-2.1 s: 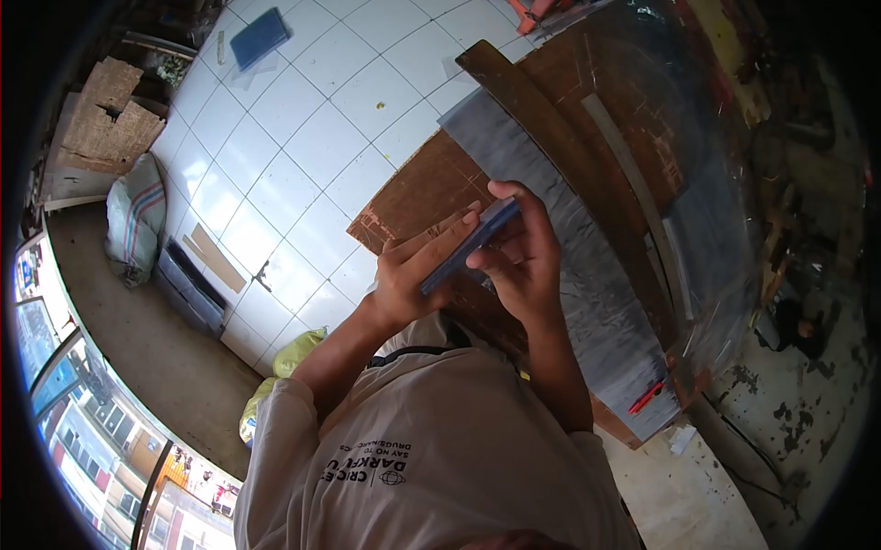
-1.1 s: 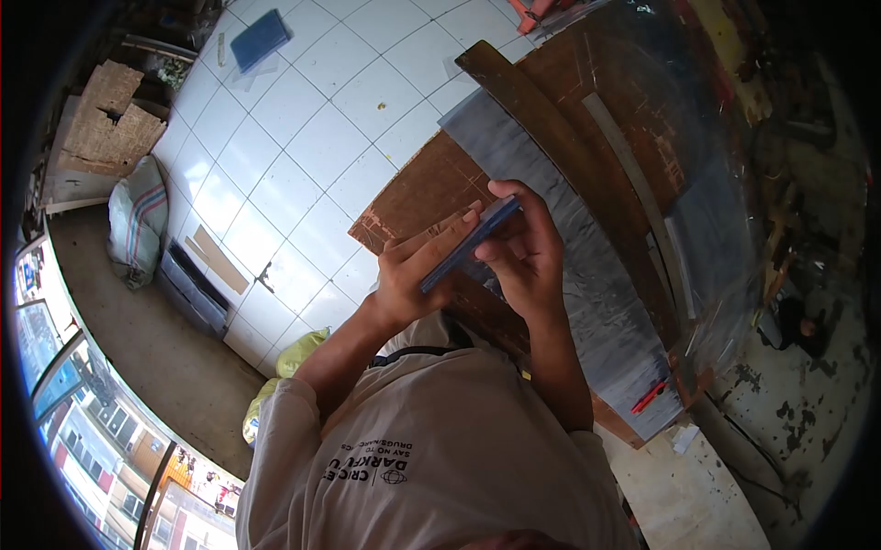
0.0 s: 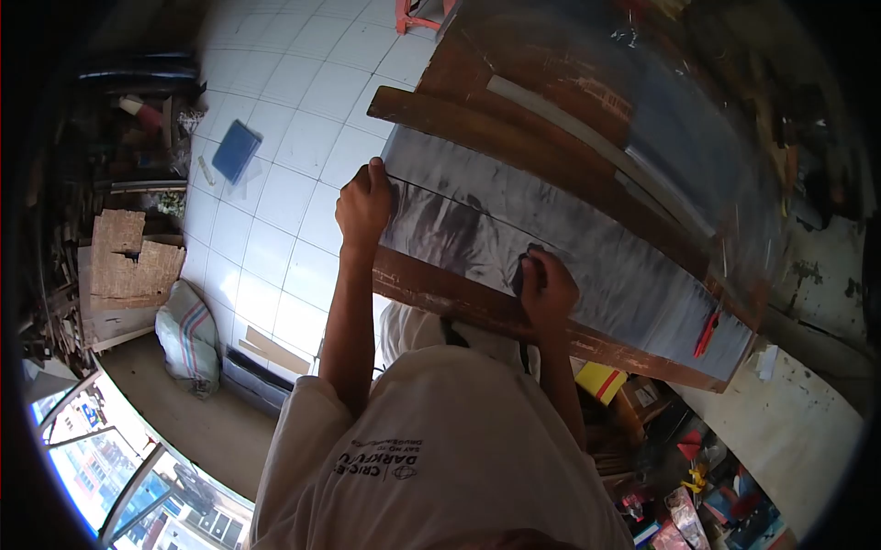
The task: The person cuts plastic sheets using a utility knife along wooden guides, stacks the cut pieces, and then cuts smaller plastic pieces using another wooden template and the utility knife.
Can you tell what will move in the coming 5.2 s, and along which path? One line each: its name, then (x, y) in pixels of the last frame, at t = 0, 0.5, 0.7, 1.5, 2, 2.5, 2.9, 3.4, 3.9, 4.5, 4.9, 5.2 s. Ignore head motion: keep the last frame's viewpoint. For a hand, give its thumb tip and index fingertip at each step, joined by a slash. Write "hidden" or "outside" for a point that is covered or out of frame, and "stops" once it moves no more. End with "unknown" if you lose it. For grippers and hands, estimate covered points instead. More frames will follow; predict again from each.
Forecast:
narrow stack of bluish clear plastic sheets: (454, 236) (462, 241) (464, 237) (582, 294) (568, 277) (537, 286) stops
long brown wooden straightedge: (553, 165) (553, 165) (553, 165) (553, 165) (553, 165) (566, 172) (529, 142) (525, 137) (522, 132) (550, 189) (518, 225) (507, 235)
left hand: (381, 162)/(374, 176) (371, 152)/(382, 179) (372, 150)/(381, 169) (505, 245)/(507, 243) (622, 305)/(610, 294) (612, 304)/(607, 297) (612, 306)/(609, 300) (612, 307)/(608, 301) (613, 309)/(610, 304) (607, 316)/(598, 305) (597, 320)/(584, 311) (586, 315)/(579, 304)
right hand: (529, 261)/(534, 252) (536, 260)/(541, 258) (539, 262)/(544, 264) (680, 336)/(672, 334) (722, 310)/(735, 303) (705, 268)/(708, 256) (655, 245)/(663, 226) (644, 235)/(649, 201) (650, 233)/(653, 212) (673, 298)/(673, 284) (640, 315)/(641, 300) (635, 317)/(641, 300)

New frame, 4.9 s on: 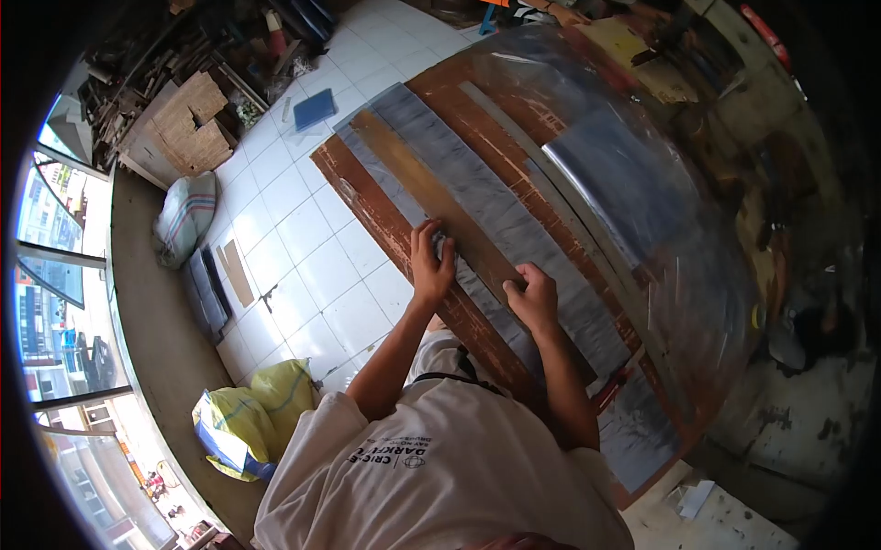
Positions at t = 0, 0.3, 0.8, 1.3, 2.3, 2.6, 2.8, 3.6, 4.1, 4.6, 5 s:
long brown wooden straightedge: (461, 230) (447, 227) (433, 205) (423, 201) (425, 211) (425, 210) (426, 209) (421, 218) (423, 224) stops
left hand: (448, 239)/(438, 222) (442, 234)/(436, 214) (421, 168)/(416, 146) (465, 167)/(481, 148) (453, 151)/(462, 138) (413, 172)/(409, 152) (427, 202)/(424, 174) (443, 212)/(442, 177) stops
right hand: (507, 281)/(515, 271) (499, 277)/(510, 263) (452, 200)/(463, 185) (430, 174)/(449, 143) (456, 194)/(467, 180) (477, 262)/(502, 242) (488, 263)/(516, 247) (500, 303)/(523, 290) (513, 312)/(530, 305) stops

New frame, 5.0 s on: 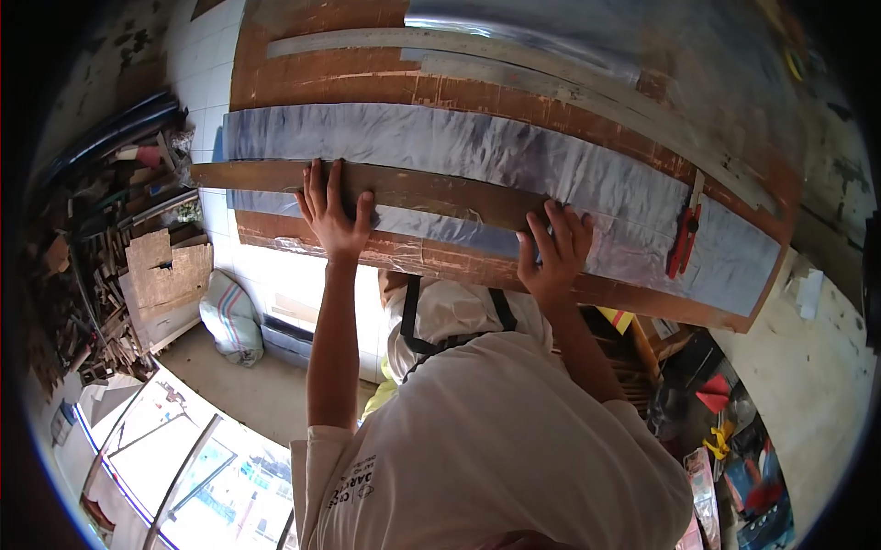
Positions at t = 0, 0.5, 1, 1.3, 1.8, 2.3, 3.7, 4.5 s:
left hand: (367, 192)/(336, 161) (337, 195)/(324, 181) (334, 198)/(326, 181) (335, 197)/(326, 181) (335, 195)/(327, 180) (335, 194)/(328, 180) (339, 187)/(333, 157) (340, 194)/(330, 161)

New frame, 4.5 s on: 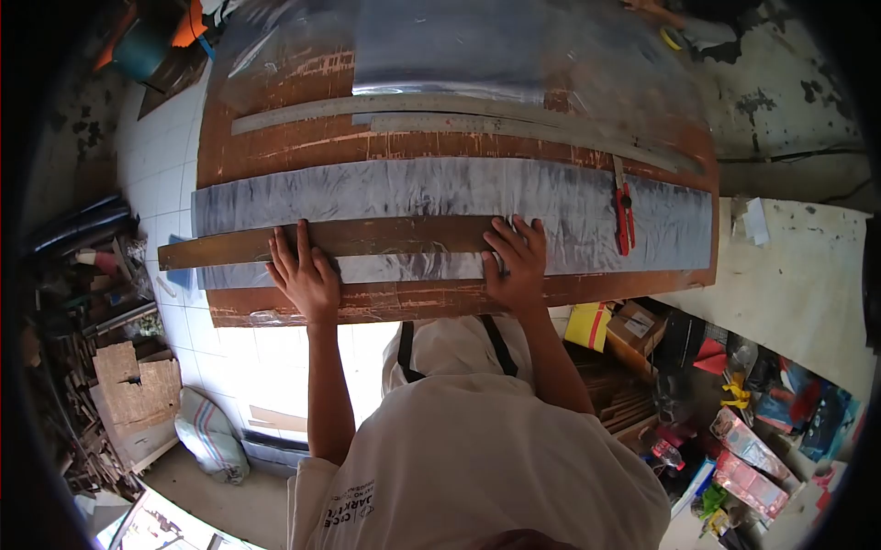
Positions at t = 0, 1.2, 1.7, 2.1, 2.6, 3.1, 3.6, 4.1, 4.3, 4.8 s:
long brown wooden straightedge: (351, 238) (324, 236) stops
red utility knife: (624, 217) (635, 213) (494, 190) (391, 210) (364, 217) (387, 216) (421, 215) (487, 218) (480, 212) (411, 177)
left hand: (314, 250)/(301, 221) (328, 241)/(296, 243) stops
right hand: (490, 253)/(489, 237) (625, 201)/(628, 182) (496, 208)/(479, 187) (401, 221)/(389, 200) (381, 228)/(373, 215) (415, 219)/(399, 210) (448, 222)/(434, 209) (514, 225)/(501, 213) (502, 215)/(495, 202) (429, 193)/(421, 178)

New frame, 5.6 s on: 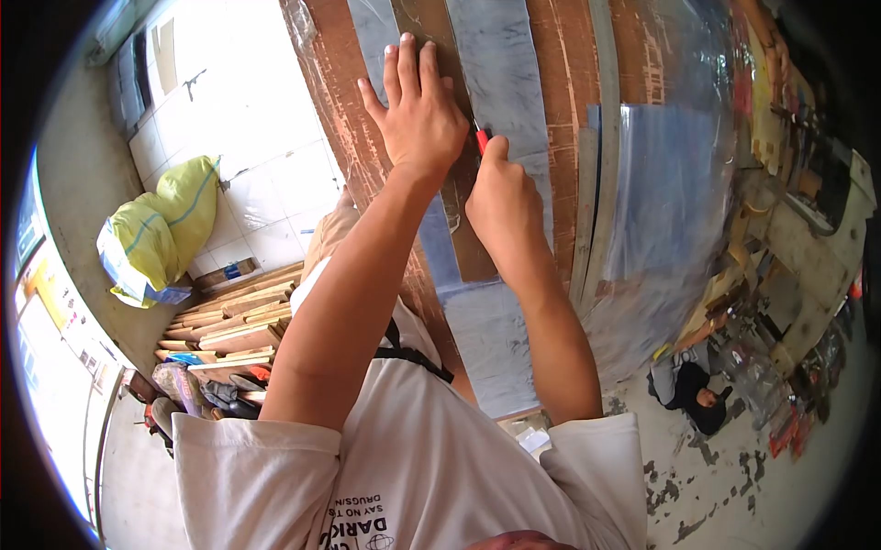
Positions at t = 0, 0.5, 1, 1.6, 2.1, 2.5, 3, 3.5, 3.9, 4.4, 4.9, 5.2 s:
red utility knife: (483, 142) (496, 220) (501, 267) (541, 239) (489, 168) (495, 211) (497, 232) (506, 274) (533, 251) (490, 185) (495, 218) (500, 244)
right hand: (489, 178)/(497, 167) (495, 248)/(505, 229) (500, 298)/(511, 279) (522, 258)/(538, 250) (487, 199)/(502, 189) (495, 239)/(505, 220) (497, 271)/(508, 252) (495, 292)/(514, 284) (503, 262)/(527, 257) (477, 209)/(498, 205) (499, 251)/(506, 236) (500, 278)/(510, 261)

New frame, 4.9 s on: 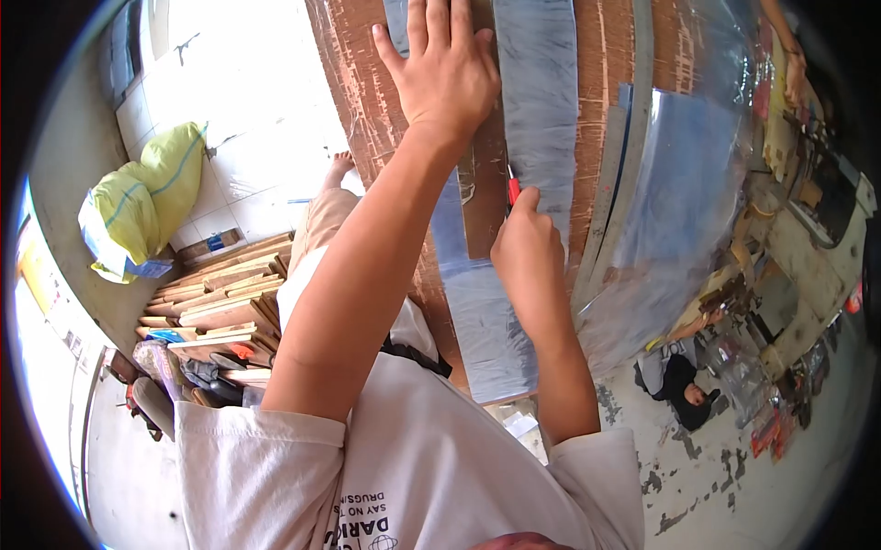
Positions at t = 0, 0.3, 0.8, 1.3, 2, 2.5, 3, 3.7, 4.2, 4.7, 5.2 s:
long brown wooden straightedge: (476, 48) (476, 48) (476, 48) (476, 48) (476, 48) (476, 48) (476, 48) (476, 48) (486, 37) (488, 97) (488, 97)
red utility knife: (515, 191) (516, 221) (517, 247) (558, 269) (514, 139) (515, 223) (514, 248) (555, 346) (479, 236) (473, 332) (438, 370)
right hand: (516, 228)/(525, 212) (514, 258)/(526, 239) (515, 282)/(528, 262) (541, 284)/(557, 279) (512, 179)/(524, 166) (510, 253)/(524, 235) (510, 281)/(523, 264) (540, 344)/(556, 340) (467, 249)/(512, 235) (474, 322)/(492, 322) (459, 373)/(460, 358)

